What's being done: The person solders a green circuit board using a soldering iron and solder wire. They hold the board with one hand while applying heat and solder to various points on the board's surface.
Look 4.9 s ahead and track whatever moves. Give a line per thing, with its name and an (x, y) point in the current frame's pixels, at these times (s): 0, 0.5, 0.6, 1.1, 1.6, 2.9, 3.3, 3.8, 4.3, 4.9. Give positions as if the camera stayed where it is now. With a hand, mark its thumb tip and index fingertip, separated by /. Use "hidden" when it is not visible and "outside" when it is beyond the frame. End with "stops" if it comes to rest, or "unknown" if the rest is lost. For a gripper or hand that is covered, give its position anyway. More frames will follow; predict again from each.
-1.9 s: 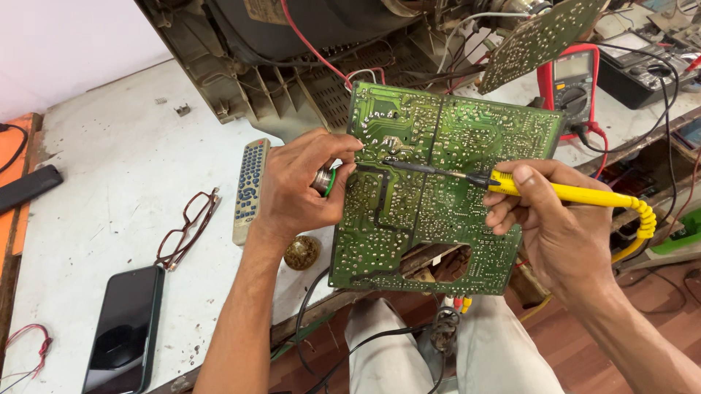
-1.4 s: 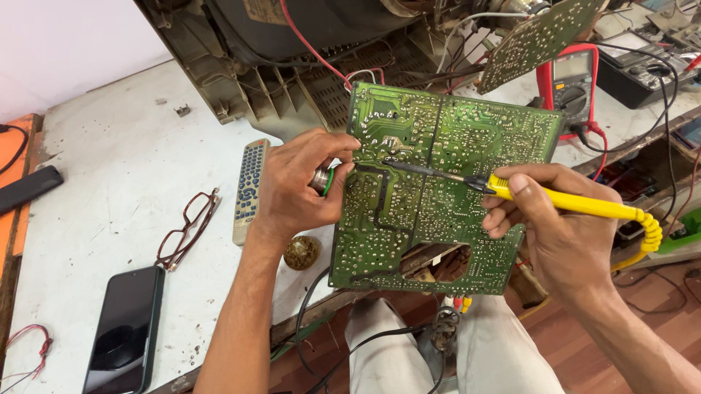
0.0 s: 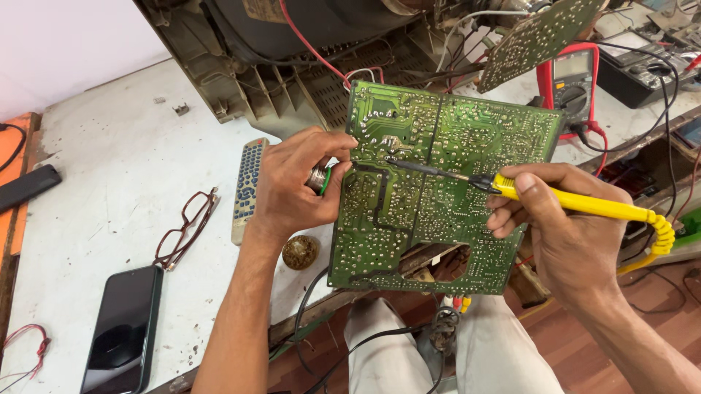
yellow soldering iron: (517, 189) (514, 191) (514, 191) (515, 191) (513, 192) (582, 193) (591, 224) (554, 241) (529, 234) (523, 222)
green spool of solder wire: (319, 180) (319, 179) (319, 179) (319, 179) (319, 179) (301, 168) (287, 167) (287, 166) (293, 169) (295, 169)
left hand: (345, 163)/(351, 139) (345, 163)/(351, 139) (345, 163)/(351, 139) (344, 162)/(350, 138) (344, 161)/(351, 138) (335, 154)/(327, 129) (320, 150)/(306, 126) (320, 156)/(304, 127) (327, 161)/(321, 117) (329, 162)/(324, 116)
right hand: (528, 176)/(508, 174) (525, 179)/(505, 174) (525, 179)/(505, 174) (525, 178)/(507, 175) (523, 180)/(505, 176) (605, 183)/(578, 186) (600, 213)/(590, 197) (553, 233)/(560, 218) (519, 233)/(523, 215) (516, 214)/(520, 202)

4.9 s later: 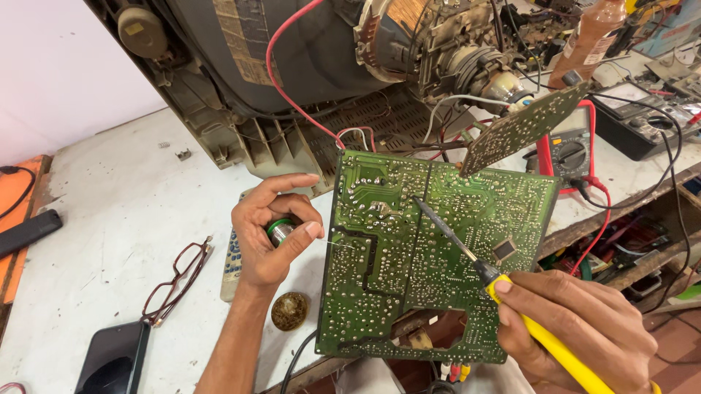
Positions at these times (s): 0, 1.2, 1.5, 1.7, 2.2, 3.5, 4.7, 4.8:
yellow soldering iron: (510, 299) (534, 274) (532, 276) (530, 276) (531, 276) (563, 278) stops
green spool of solder wire: (282, 232) (280, 232) (280, 232) (280, 232) (279, 233) (292, 218) (310, 227) (310, 228)
left hand: (315, 225)/(311, 179) (313, 226)/(310, 181) (314, 226)/(310, 180) (314, 226)/(311, 181) (314, 227)/(309, 182) (295, 226)/(305, 210) (319, 238)/(317, 220) (320, 238)/(317, 219)
right hand: (502, 290)/(506, 278) (541, 261)/(541, 245) (534, 265)/(536, 247) (533, 264)/(534, 248) (536, 265)/(536, 250) (573, 256)/(569, 250) (572, 262)/(570, 255) (572, 262)/(569, 255)

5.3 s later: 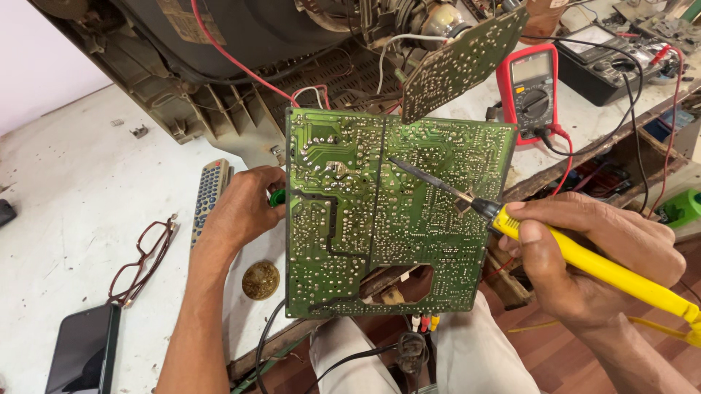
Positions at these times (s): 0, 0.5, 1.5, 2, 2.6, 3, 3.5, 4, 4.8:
left hand: (288, 206)/(282, 189) (290, 205)/(284, 190) (265, 166)/(275, 126) (269, 171)/(281, 128) (275, 172)/(283, 128) stops

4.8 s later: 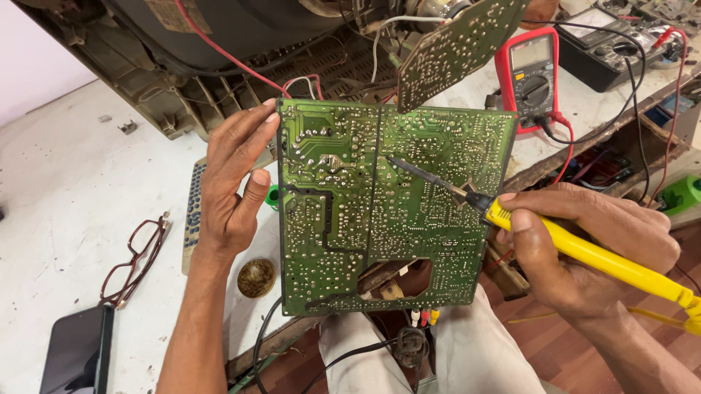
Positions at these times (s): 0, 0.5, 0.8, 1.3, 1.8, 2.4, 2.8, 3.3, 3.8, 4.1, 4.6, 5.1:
yellow soldering iron: (515, 222) (530, 223) (545, 223) (553, 226) (521, 238) (515, 227) (499, 231) (495, 229) (491, 227) (480, 231) (446, 237) (443, 234)
left hand: (268, 169)/(276, 121) (272, 121)/(270, 77) (294, 101)/(298, 79) (289, 105)/(297, 91) (281, 104)/(291, 91) (279, 103)/(290, 96) (280, 103)/(288, 96) (282, 105)/(287, 101) (283, 106)/(288, 100) stops
right hand: (523, 202)/(520, 194) (539, 205)/(536, 192) (553, 212)/(547, 196) (563, 215)/(558, 201) (530, 226)/(530, 213) (523, 214)/(520, 200) (502, 222)/(501, 207) (495, 219)/(495, 200) (489, 220)/(489, 198) (479, 231)/(475, 205) (438, 254)/(436, 223) (434, 258)/(435, 224)

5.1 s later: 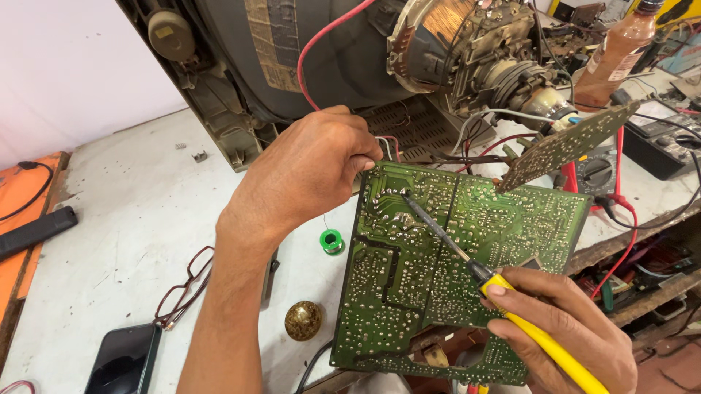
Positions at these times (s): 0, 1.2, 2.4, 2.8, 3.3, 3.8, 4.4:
yellow soldering iron: (506, 300) (507, 295) (526, 270) (525, 269) (514, 281) (623, 321) (650, 326)
right hand: (496, 323)/(498, 289) (503, 308)/(505, 274) (557, 272)/(524, 247) (561, 267)/(519, 249) (538, 284)/(510, 256) (636, 318)/(624, 298) (667, 328)/(652, 312)

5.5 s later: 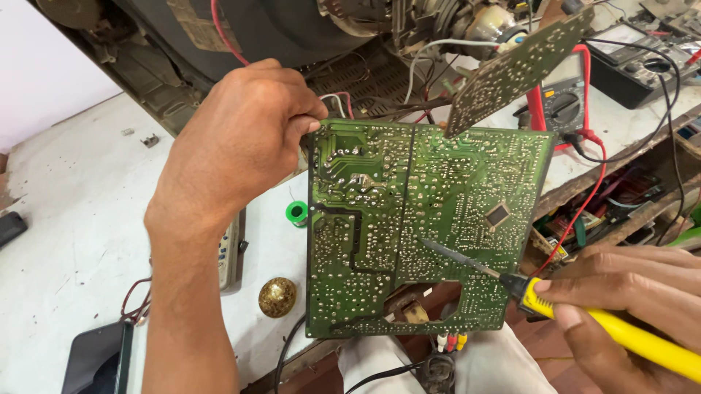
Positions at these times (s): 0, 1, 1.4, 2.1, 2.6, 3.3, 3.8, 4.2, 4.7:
yellow soldering iron: (551, 303) (515, 303) (512, 302) (489, 331) (480, 344) stops
right hand: (559, 300)/(554, 285) (523, 295)/(515, 280) (517, 293)/(511, 280) (491, 333)/(485, 317) (481, 353)/(475, 335) (486, 341)/(475, 336) (489, 344)/(474, 339) (490, 347)/(478, 343) (494, 346)/(483, 339)

